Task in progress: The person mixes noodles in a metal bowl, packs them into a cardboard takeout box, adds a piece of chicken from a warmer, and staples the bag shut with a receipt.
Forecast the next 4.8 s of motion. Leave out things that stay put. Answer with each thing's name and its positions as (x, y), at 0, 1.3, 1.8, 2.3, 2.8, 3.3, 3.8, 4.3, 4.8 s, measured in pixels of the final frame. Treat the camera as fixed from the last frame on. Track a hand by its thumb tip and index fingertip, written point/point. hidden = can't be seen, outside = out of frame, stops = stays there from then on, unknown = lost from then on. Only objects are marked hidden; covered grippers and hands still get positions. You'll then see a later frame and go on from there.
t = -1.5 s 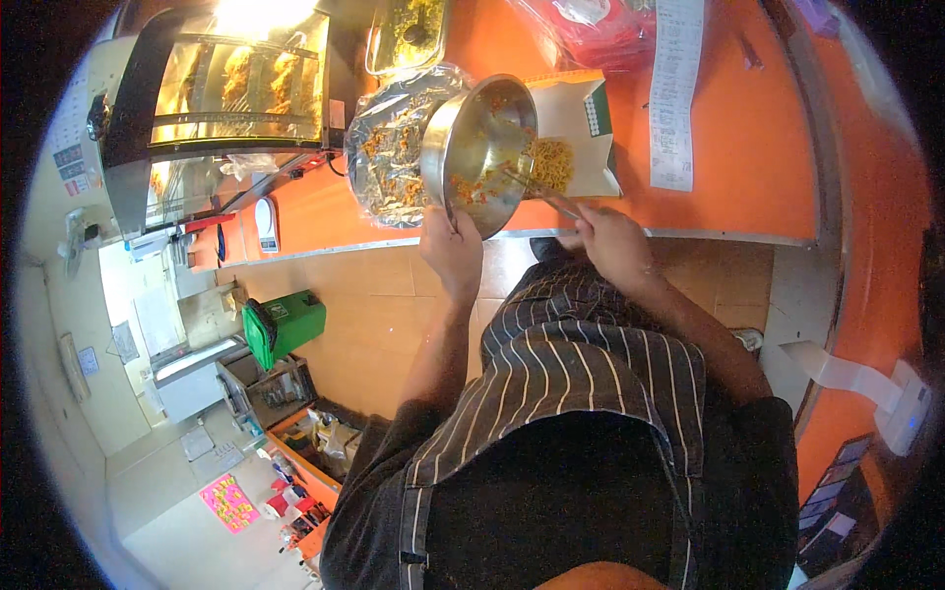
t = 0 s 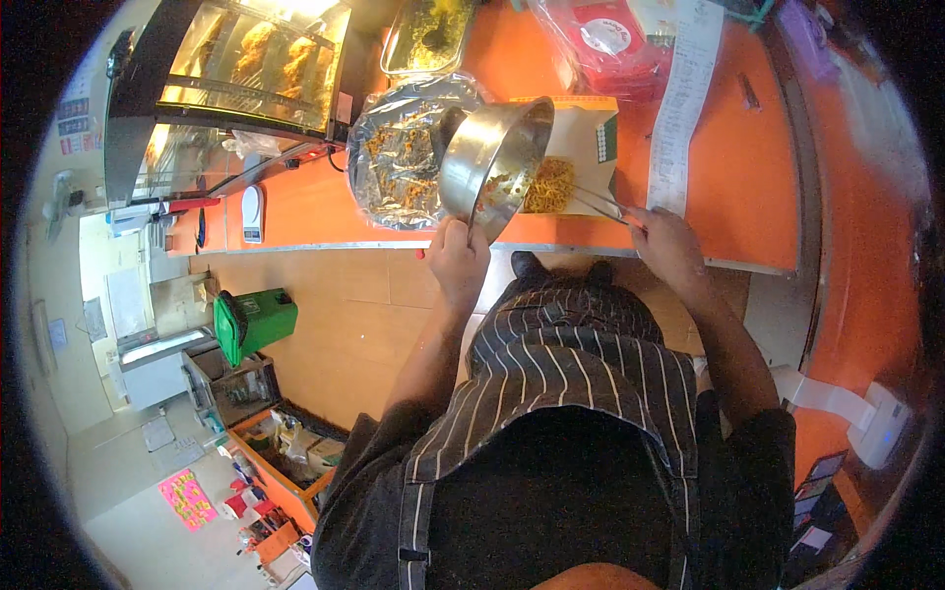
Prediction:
steel mixing bowl: (495, 167) (320, 230) (295, 215) (286, 214) stops
metal tongs: (598, 204) hidden (282, 241) (284, 227) stops
clear plastic glove: (258, 146) (258, 146) (254, 138) (233, 166) (243, 154) (288, 200) (295, 191) (296, 211) (267, 153)
left hand: (467, 222)/(463, 238) (309, 267)/(304, 257) (280, 253)/(283, 256) (242, 195)/(233, 189) (251, 185)/(238, 177) (282, 212)/(270, 185) (293, 197)/(303, 181) (274, 205)/(316, 180) (254, 137)/(266, 115)
right hand: (633, 228)/(630, 212) (363, 204)/(364, 192) (256, 154)/(261, 133) (252, 173)/(255, 174) (256, 176)/(256, 161) (310, 193)/(315, 184) (313, 225)/(315, 216) (308, 245)/(311, 239) (304, 272)/(311, 265)

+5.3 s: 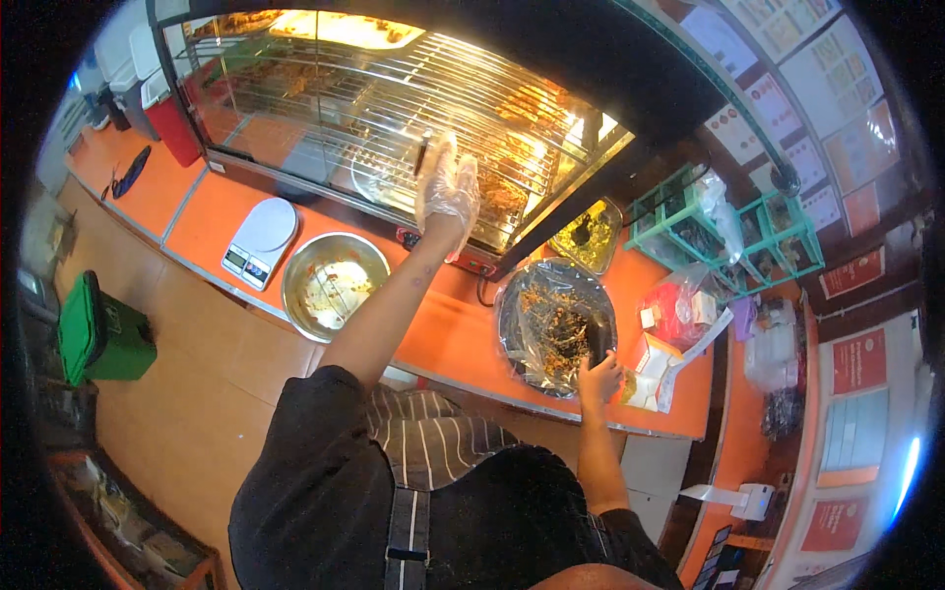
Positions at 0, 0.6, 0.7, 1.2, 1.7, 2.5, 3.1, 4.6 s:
clear plastic glove: (446, 189) (489, 136) (483, 128) (472, 194) (501, 152) (475, 117) (510, 98) (531, 310)
black stone pestle: (596, 342) (590, 375) (578, 398) (546, 406) (544, 412) (553, 432) (543, 419) (590, 390)
sliding glass warmer door: (465, 147) (339, 123) stops
fried chicken piece: hidden hidden hidden (499, 167) (524, 136) hidden hidden hidden
fried chicken piece: hidden hidden hidden hidden hidden hidden (524, 85) (557, 335)
left hand: (475, 172)/(463, 148) (514, 131)/(499, 129) (504, 125)/(490, 124) (493, 142)/(508, 150) (539, 146)/(519, 132) (473, 75)/(493, 86) (522, 116)/(511, 108) (569, 310)/(568, 300)
right hand: (590, 359)/(613, 351) (584, 389)/(579, 393) (569, 408)/(560, 412) (539, 424)/(531, 425) (538, 428)/(529, 436) (536, 441)/(530, 450) (535, 438)/(529, 447) (572, 403)/(575, 411)

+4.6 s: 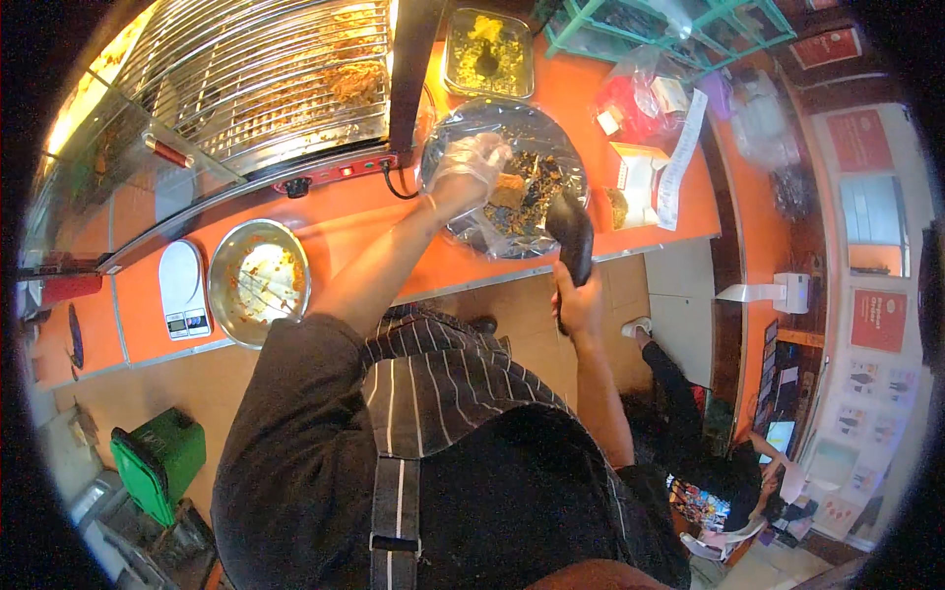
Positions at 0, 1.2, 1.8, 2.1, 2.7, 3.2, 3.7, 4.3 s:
clear plastic glove: (468, 173) (372, 201) (377, 200) (359, 207) (493, 190) (485, 197) (536, 173) (617, 202)
black stone pestle: (571, 239) (524, 175) (519, 203) (531, 182) (584, 297) (609, 265) (525, 197) hidden
fried chicken piece: (506, 190) (499, 186) (499, 186) (499, 186) (498, 172) (510, 188) (578, 161) (651, 207)
left hand: (505, 158)/(500, 146) (397, 161)/(411, 159) (390, 171)/(401, 165) (380, 173)/(389, 165) (531, 216)/(512, 160) (508, 203)/(511, 188) (555, 182)/(558, 154) (634, 213)/(636, 206)
right hand: (556, 264)/(566, 269) (530, 204)/(547, 202) (521, 214)/(542, 209) (521, 204)/(543, 200) (587, 304)/(572, 310) (605, 283)/(602, 296) (544, 215)/(549, 195) (597, 279)/(597, 256)

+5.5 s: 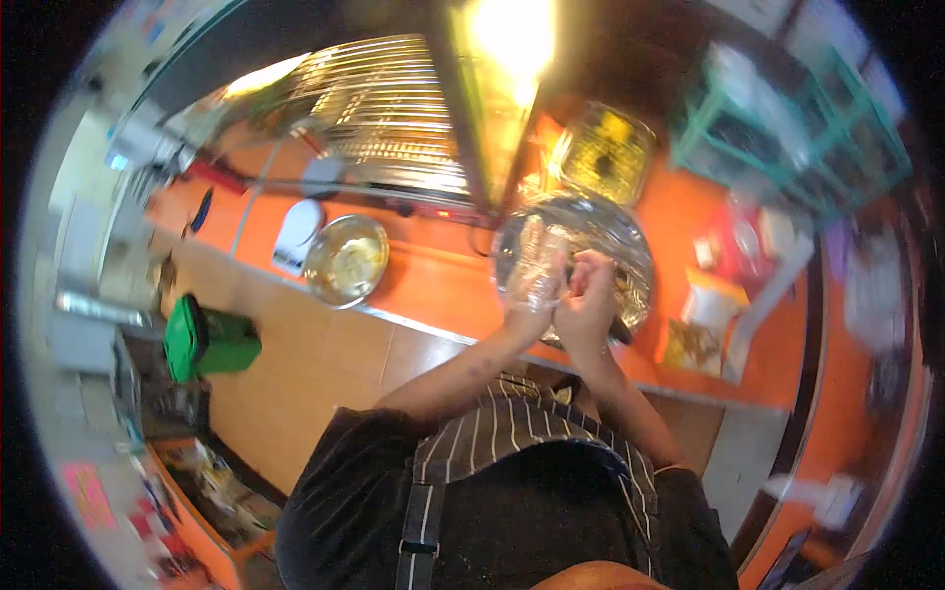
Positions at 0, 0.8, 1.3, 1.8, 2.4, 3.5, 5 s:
cardboard takeout box: (703, 327) (703, 327) (703, 327) (703, 327) (703, 327) (700, 325) (707, 361)
clear plastic glove: (537, 268) (351, 236) (374, 218) (424, 207) (425, 154) (446, 164) (446, 164)
sliding glass warmer door: (294, 143) (294, 143) (294, 143) (286, 135) (348, 124) hidden hidden
left hand: (564, 258)/(544, 224) (380, 253)/(394, 232) (398, 241)/(388, 232) (329, 154)/(313, 147) (379, 150)/(386, 142) (676, 325)/(654, 292) (674, 362)/(651, 335)
right hand: (558, 272)/(578, 259) (390, 258)/(403, 240) (430, 219)/(444, 206) (458, 214)/(465, 205) (485, 164)/(487, 163) (658, 445)/(654, 446) (717, 375)/(718, 354)

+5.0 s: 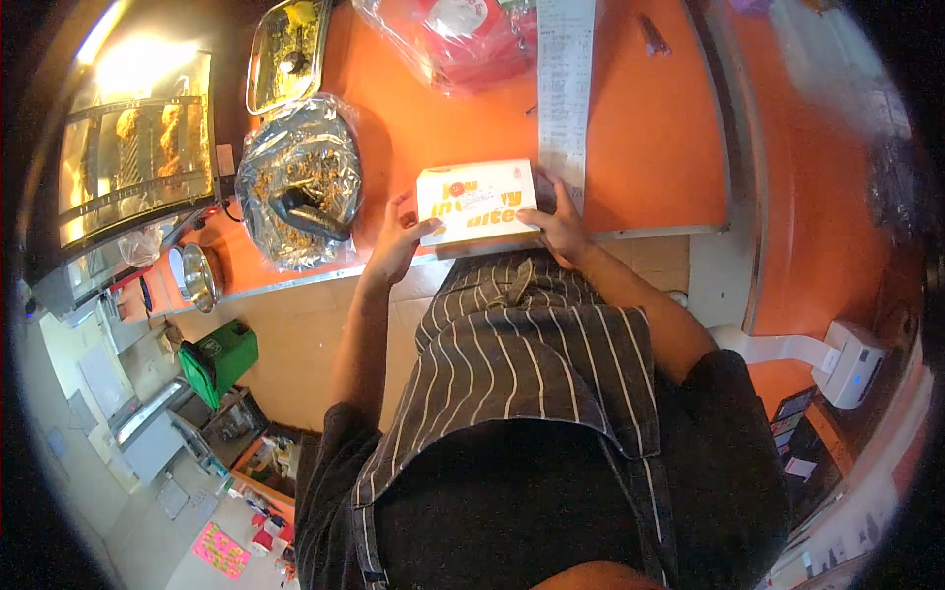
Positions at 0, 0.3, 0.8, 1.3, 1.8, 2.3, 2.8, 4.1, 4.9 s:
cardboard takeout box: (477, 204) (473, 204) (473, 185) (486, 167) (464, 171) (443, 213) (440, 236) (445, 248) (435, 254)
left hand: (435, 220)/(414, 193) (442, 227)/(411, 197) (472, 228)/(461, 174) (493, 201)/(480, 143) (461, 175)/(434, 164) (426, 224)/(414, 193) (425, 259)/(394, 219) (381, 295)/(416, 231) (378, 305)/(418, 235)
right hand: (518, 212)/(535, 172) (518, 216)/(531, 176) (519, 208)/(495, 185) (516, 206)/(516, 194) (479, 183)/(501, 160) (470, 195)/(476, 173) (469, 217)/(471, 199) (474, 217)/(468, 216) (481, 223)/(471, 220)

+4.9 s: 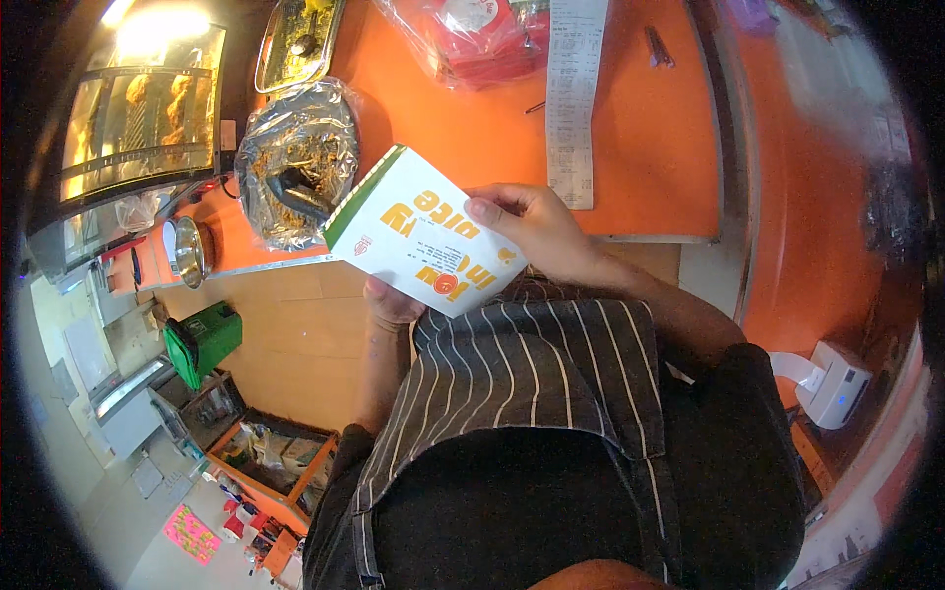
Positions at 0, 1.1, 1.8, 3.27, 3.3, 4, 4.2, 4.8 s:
cardboard takeout box: (422, 233) (405, 247) (367, 223) (286, 293) (286, 292) (291, 301) (288, 299) (277, 323)
left hand: (363, 285)/(409, 222) (342, 295)/(394, 230) (346, 209)/(362, 191) (274, 260)/(303, 238) (274, 261)/(303, 240) (273, 278)/(317, 266) (266, 281)/(313, 272) (240, 278)/(297, 290)
right hand: (470, 210)/(462, 208) (452, 229)/(448, 223) (371, 245)/(408, 203) (326, 353)/(342, 303) (326, 357)/(342, 304) (333, 364)/(347, 305) (330, 369)/(343, 315) (331, 389)/(335, 335)

